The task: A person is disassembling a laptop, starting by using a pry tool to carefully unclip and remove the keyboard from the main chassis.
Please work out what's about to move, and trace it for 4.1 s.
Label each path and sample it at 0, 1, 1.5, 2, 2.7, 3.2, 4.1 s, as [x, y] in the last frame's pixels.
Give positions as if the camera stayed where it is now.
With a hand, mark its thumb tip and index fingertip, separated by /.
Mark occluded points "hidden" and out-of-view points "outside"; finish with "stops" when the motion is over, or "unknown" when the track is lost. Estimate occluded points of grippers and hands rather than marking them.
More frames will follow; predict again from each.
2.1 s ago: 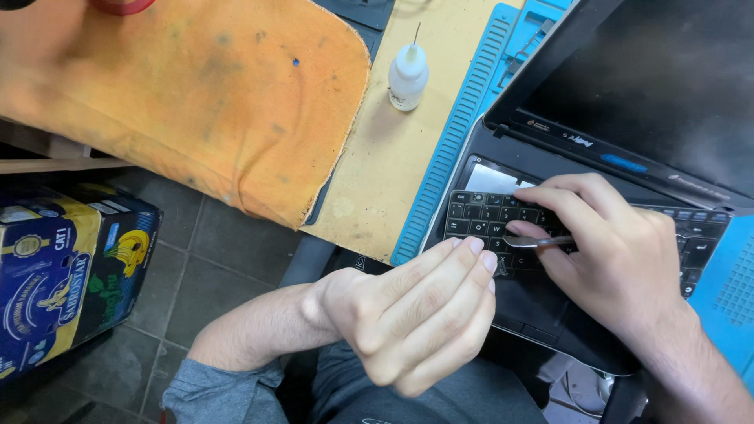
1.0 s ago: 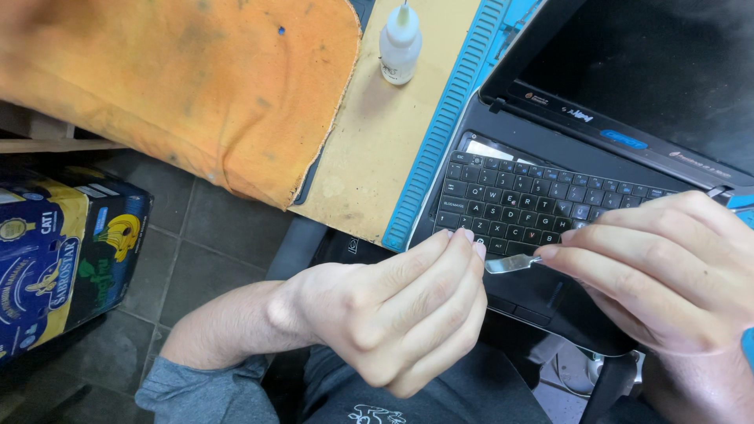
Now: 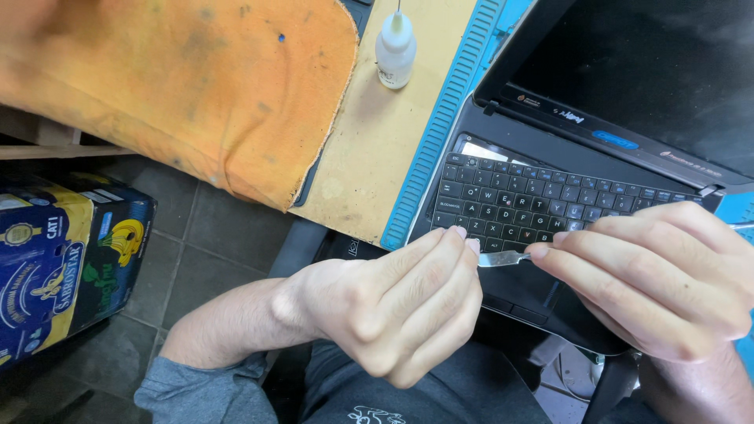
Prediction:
black laptop keyboard: [561, 212] [564, 220] [565, 223] [566, 222] [568, 222] [565, 220] [581, 237]
metal pry tool: [601, 243] [621, 226] [611, 205] [602, 200] [598, 199] [598, 208] [596, 237]
left hand: [469, 289]/[470, 268] [463, 263]/[459, 262] [444, 183]/[450, 180] [448, 173]/[452, 174] [483, 263]/[484, 258] [457, 190]/[459, 188] [472, 191]/[481, 190]
right hand: [551, 253]/[540, 248] [569, 204]/[569, 223] [499, 224]/[535, 155] [498, 240]/[526, 159] [501, 239]/[525, 161] [489, 216]/[523, 165] [479, 237]/[522, 173]

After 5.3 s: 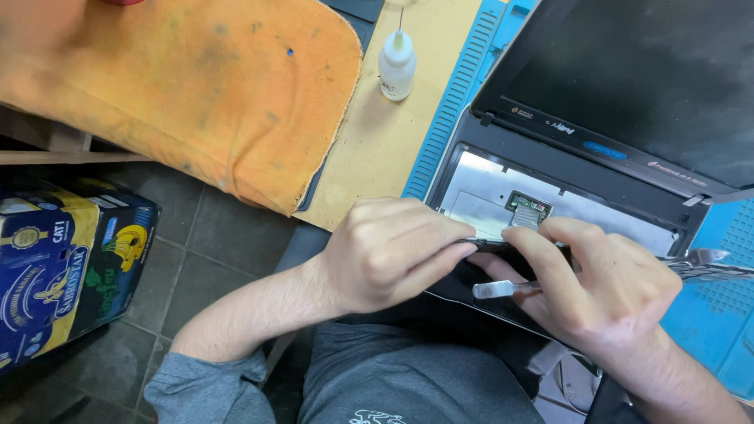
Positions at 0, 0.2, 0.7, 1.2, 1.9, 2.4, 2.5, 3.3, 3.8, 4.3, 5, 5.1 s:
metal pry tool: [595, 273] [594, 282] [593, 286] [591, 288] [592, 286] [591, 288] [593, 289] [595, 288] [594, 289] [594, 291] [599, 281] [599, 282]
left hand: [471, 243]/[466, 234] [465, 253]/[467, 244] [470, 252]/[469, 248] [477, 251]/[469, 252] [480, 251]/[478, 244] [485, 252]/[479, 251] [486, 251]/[479, 253] [493, 257]/[485, 244] [488, 254]/[483, 253] [489, 255]/[484, 252] [488, 245]/[493, 234] [488, 248]/[490, 231]

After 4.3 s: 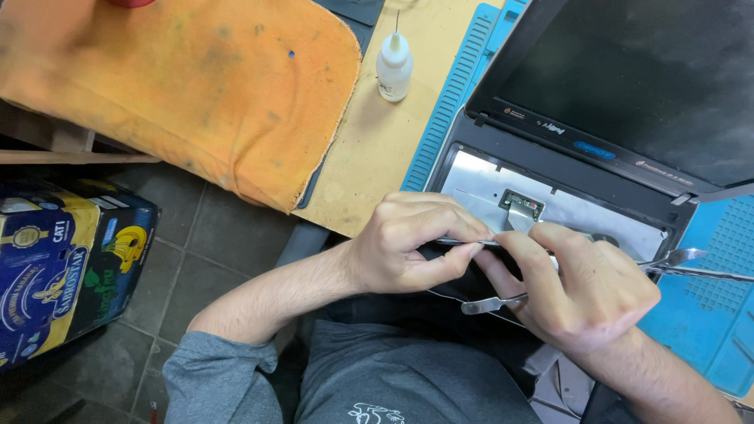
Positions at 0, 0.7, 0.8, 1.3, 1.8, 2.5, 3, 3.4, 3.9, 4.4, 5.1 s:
black laptop keyboard: [570, 254] [569, 248] [569, 249] [568, 249] [568, 250] [549, 237] [526, 286] [513, 288] [517, 284] [504, 279] [504, 279]
metal pry tool: [583, 281] [587, 272] [588, 273] [587, 272] [586, 274] [717, 297] [708, 400] [722, 347] [738, 288] [664, 269] [642, 272]
left hand: [481, 246]/[477, 244] [481, 238]/[486, 227] [481, 241]/[483, 224] [477, 234]/[484, 225] [471, 236]/[484, 225] [460, 225]/[469, 203] [421, 247]/[447, 261] [407, 245]/[440, 272] [393, 250]/[417, 259] [483, 195]/[488, 188] [485, 201]/[493, 187]
right hand: [477, 245]/[507, 233] [474, 240]/[513, 218] [474, 241]/[514, 219] [475, 238]/[514, 222] [478, 241]/[514, 220] [607, 252]/[652, 231] [617, 335]/[635, 337] unknown

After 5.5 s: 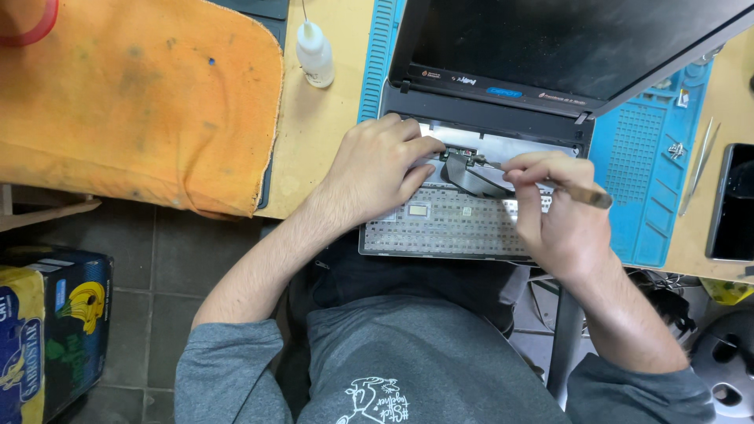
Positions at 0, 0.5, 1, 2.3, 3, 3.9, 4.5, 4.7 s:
metal pry tool: [542, 179] [564, 147] [565, 178] [595, 185] [546, 129] [536, 117] stops
left hand: [432, 165]/[436, 147] [430, 164]/[436, 147] [433, 164]/[436, 150] [430, 174]/[433, 168] [442, 189]/[447, 170] [445, 196]/[450, 171] stops
right hand: [519, 173]/[519, 183] [542, 138]/[543, 157] [547, 166]/[575, 182] [594, 181]/[615, 183] [547, 127]/[579, 121] [545, 114]/[575, 105] [539, 112]/[567, 104] [538, 110]/[565, 104]

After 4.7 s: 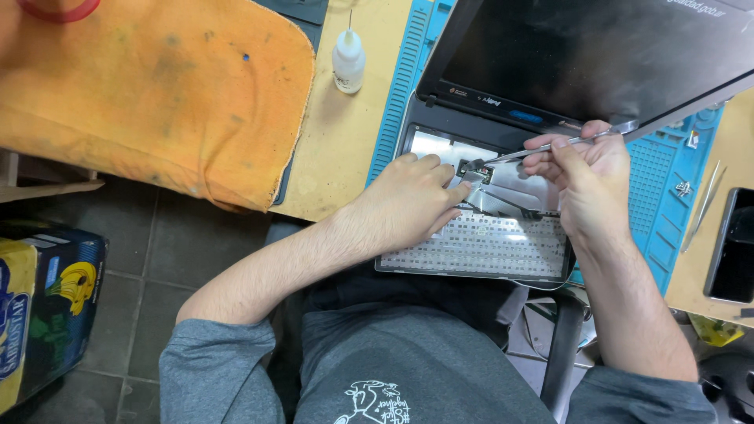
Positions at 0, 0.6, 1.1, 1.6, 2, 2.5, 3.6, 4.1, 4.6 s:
black laptop keyboard: [474, 241] [474, 241] [474, 241] [474, 241] [474, 241] [475, 243] [250, 184] [137, 90] [116, 89]
metal pry tool: [549, 146] [550, 142] [549, 148] [588, 154] [666, 260] [589, 295] [577, 274] [576, 308] [602, 293]
left hand: [456, 213]/[463, 188] [455, 208]/[463, 189] [456, 207]/[463, 189] [457, 189]/[458, 177] [386, 187]/[407, 182] [384, 239]/[412, 222] [114, 154]/[128, 149] outside [9, 85]/outside
right hand: [556, 138]/[583, 134] [552, 132]/[559, 127] [554, 141]/[567, 129] [594, 149]/[614, 139] [652, 250]/[626, 233] [521, 280]/[548, 243] [546, 244]/[549, 239] [576, 289]/[544, 279] [580, 293]/[604, 265]

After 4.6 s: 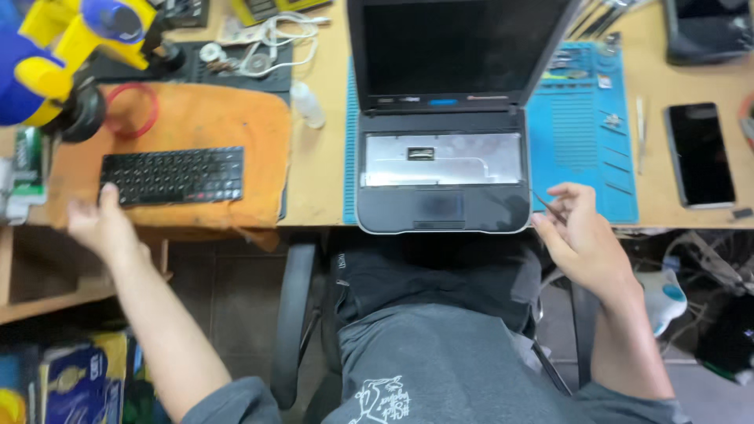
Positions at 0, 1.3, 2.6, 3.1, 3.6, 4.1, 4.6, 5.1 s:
metal pry tool: [558, 216] [564, 142] stops
left hand: [109, 184]/[81, 184] [367, 167]/[365, 148] [381, 150]/[359, 136] [382, 146]/[363, 124] [421, 153]/[419, 138] [450, 183]/[426, 126] [435, 184]/[406, 124] [356, 151]/[353, 126]
right hand: [537, 220]/[555, 195] [491, 196]/[510, 164] [499, 186]/[516, 164] [490, 195]/[514, 163] [533, 183]/[547, 165] [537, 182]/[552, 164] [529, 160]/[548, 144] [517, 158]/[526, 153]

